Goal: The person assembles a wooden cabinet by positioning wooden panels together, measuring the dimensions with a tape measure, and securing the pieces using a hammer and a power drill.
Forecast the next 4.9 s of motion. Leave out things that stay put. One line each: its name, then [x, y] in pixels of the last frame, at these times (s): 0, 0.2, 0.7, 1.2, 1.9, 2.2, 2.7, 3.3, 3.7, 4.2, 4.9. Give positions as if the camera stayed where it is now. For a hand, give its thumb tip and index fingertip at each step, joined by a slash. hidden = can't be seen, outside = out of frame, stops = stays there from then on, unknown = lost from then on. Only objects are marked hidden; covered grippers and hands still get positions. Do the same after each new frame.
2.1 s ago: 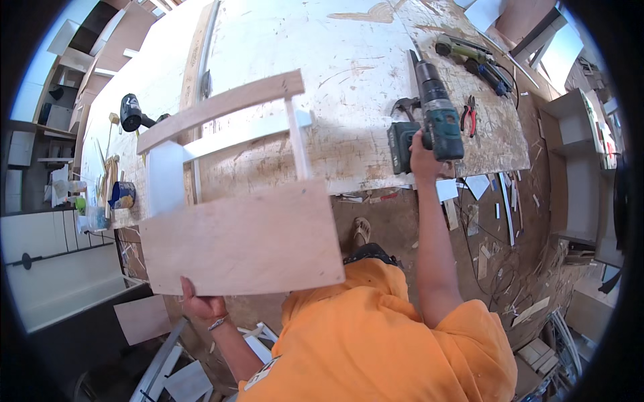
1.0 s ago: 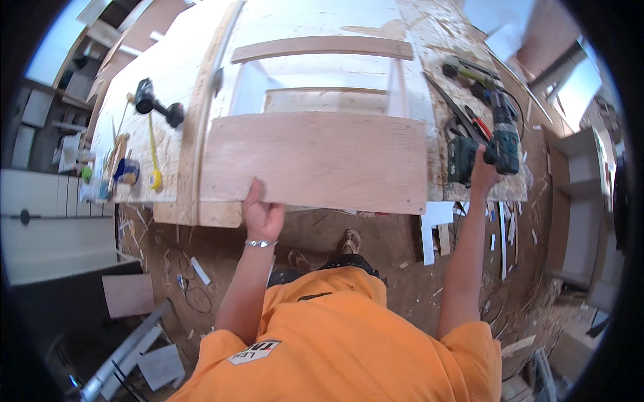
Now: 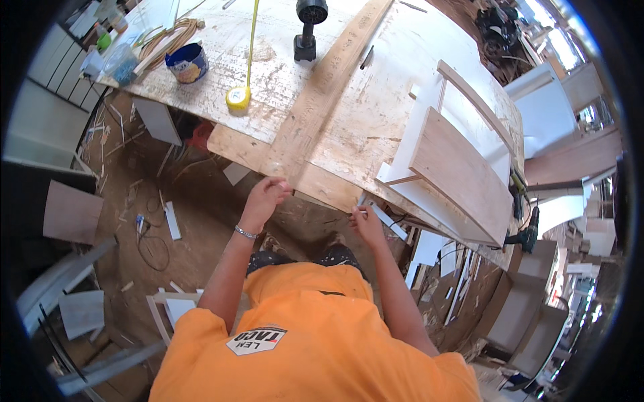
black cordless drill: [309, 22] [309, 22] [309, 18] [256, 4] [152, 5] outside outside stops
long T-shaped wooden guide: [320, 95] [329, 88] [334, 77] [343, 72] [354, 66] [356, 77] [342, 76] [276, 22] [265, 27] [264, 16] [309, 38]
left hand: [287, 186]/[288, 182] [280, 141]/[279, 136] [311, 45]/[293, 29] [262, 18]/[256, 18] [169, 5]/[165, 10] [198, 2]/[194, 5] [195, 5]/[182, 3] [228, 109]/[237, 113] [216, 99]/[222, 102] [215, 86]/[218, 95] [255, 124]/[257, 107]
right hand: [356, 210]/[358, 212] [347, 194]/[349, 200] [344, 207]/[352, 206] [349, 208]/[356, 209] [363, 210]/[362, 222] [370, 218]/[378, 235] [362, 215]/[368, 218] [237, 138]/[266, 110] [218, 132]/[234, 101] [216, 126]/[233, 101] [184, 90]/[197, 85]

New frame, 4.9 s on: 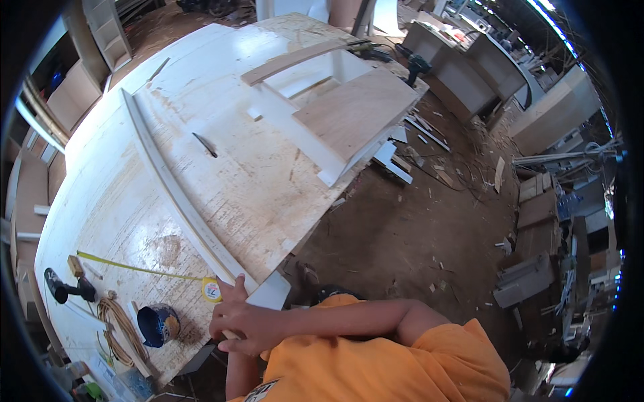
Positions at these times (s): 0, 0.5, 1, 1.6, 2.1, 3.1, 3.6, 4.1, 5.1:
long T-shaped wooden guide: [166, 196] [157, 189] [148, 187] [152, 198] [167, 195] [202, 192] [193, 199] [179, 182] [189, 201]
claw hammer with black handle: hidden hidden [374, 80] [362, 74] [351, 69] [273, 227] [262, 227] [193, 166] [259, 148]
left hand: [241, 277]/[221, 269] [239, 275]/[215, 264] [250, 281]/[223, 277] [247, 286]/[221, 280] [253, 288]/[229, 282] [232, 229]/[225, 228] [228, 232]/[222, 238] [231, 237]/[223, 245] [228, 232]/[215, 240]
right hand: [224, 345]/[219, 330] [407, 128]/[401, 133] [418, 99]/[419, 98] [371, 77]/[370, 78] [349, 65]/[347, 64] [258, 213]/[259, 223] [240, 212]/[242, 222] [185, 149]/[184, 160] [244, 139]/[246, 136]

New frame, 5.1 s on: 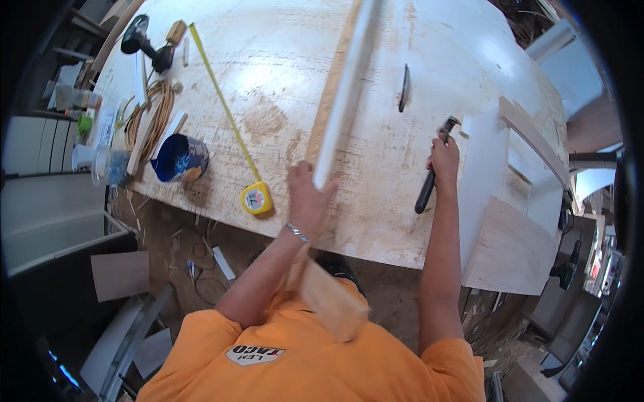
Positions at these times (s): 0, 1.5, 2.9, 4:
long T-shaped wooden guide: [334, 111] [214, 93] [254, 87] [229, 66]
claw hammer with black handle: [437, 163] [433, 176] stops
yellow tape measure: [257, 199] [235, 216] [379, 226] [417, 166]
left hand: [329, 182]/[312, 173] [244, 238]/[231, 181] [290, 74]/[292, 75] [237, 72]/[239, 68]
right hand: [437, 137]/[439, 135] [238, 179]/[257, 183] [373, 221]/[396, 222] [413, 164]/[433, 168]

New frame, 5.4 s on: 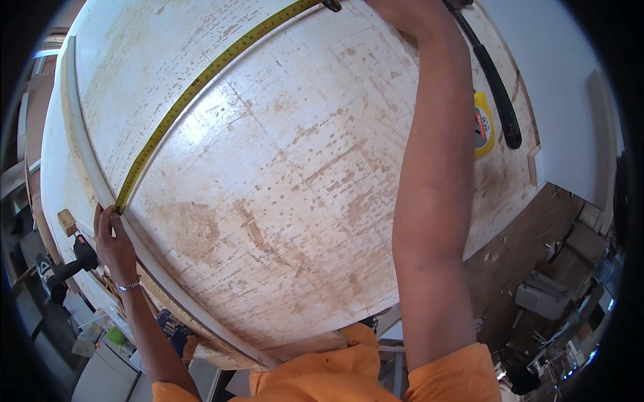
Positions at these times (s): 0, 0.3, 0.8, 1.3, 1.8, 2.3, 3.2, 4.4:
long T-shaped wooden guide: [103, 206] [103, 207] [102, 210] [102, 210] [103, 212] [102, 212] [106, 226] [101, 208]
left hand: [112, 215]/[111, 206] [111, 215]/[109, 207] [121, 223]/[102, 223] [122, 225]/[101, 223] [121, 227]/[102, 225] [122, 225]/[101, 224] [123, 216]/[117, 205] [109, 217]/[107, 209]

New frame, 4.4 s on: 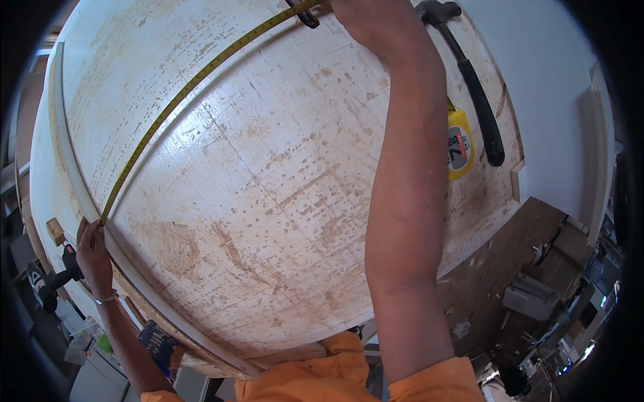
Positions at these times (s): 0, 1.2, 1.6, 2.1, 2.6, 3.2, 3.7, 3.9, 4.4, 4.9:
long T-shaped wooden guide: [89, 221] [89, 222] [88, 222] [87, 222] [101, 244] [109, 261] stops
claw hammer with black handle: [471, 78] [471, 78] [471, 78] [471, 78] [471, 78] [488, 29] [213, 336] [222, 344] [222, 329] [82, 222]
left hand: [96, 229]/[95, 221] [107, 234]/[86, 237] [108, 234]/[87, 237] [107, 233]/[86, 236] [122, 230]/[101, 233] [123, 204]/[95, 215] [117, 199]/[95, 214] [115, 201]/[95, 216] [112, 203]/[93, 214] [103, 219]/[89, 209]

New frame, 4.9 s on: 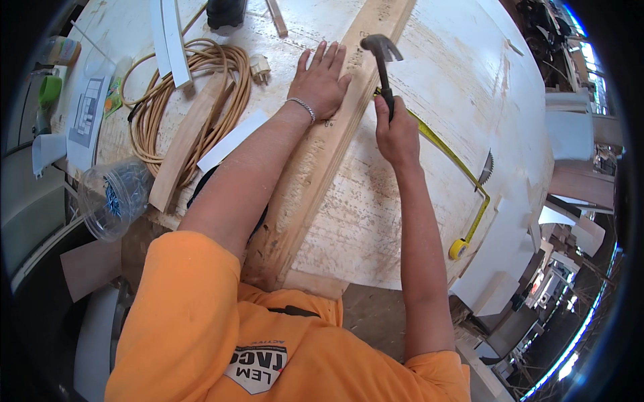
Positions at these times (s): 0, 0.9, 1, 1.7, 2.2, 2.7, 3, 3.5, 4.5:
plywood cabinet frame: [498, 261] [498, 261] [498, 261] [498, 261] [498, 261] [498, 261] [498, 261] [498, 261] [471, 282]
claw hammer with black handle: [384, 78] [381, 74] [395, 71] [337, 87] [317, 91] stops
yellow tape measure: [458, 248] [458, 248] [458, 248] [458, 248] [460, 244] [390, 310] [299, 140] [252, 72] [252, 72]
right hand: [379, 100]/[385, 111] [373, 90]/[381, 101] [378, 91]/[382, 99] [331, 96]/[342, 94] [450, 235]/[469, 238] [378, 286]/[377, 270] [314, 158]/[317, 144] [415, 291]/[419, 280] [433, 347]/[433, 343]

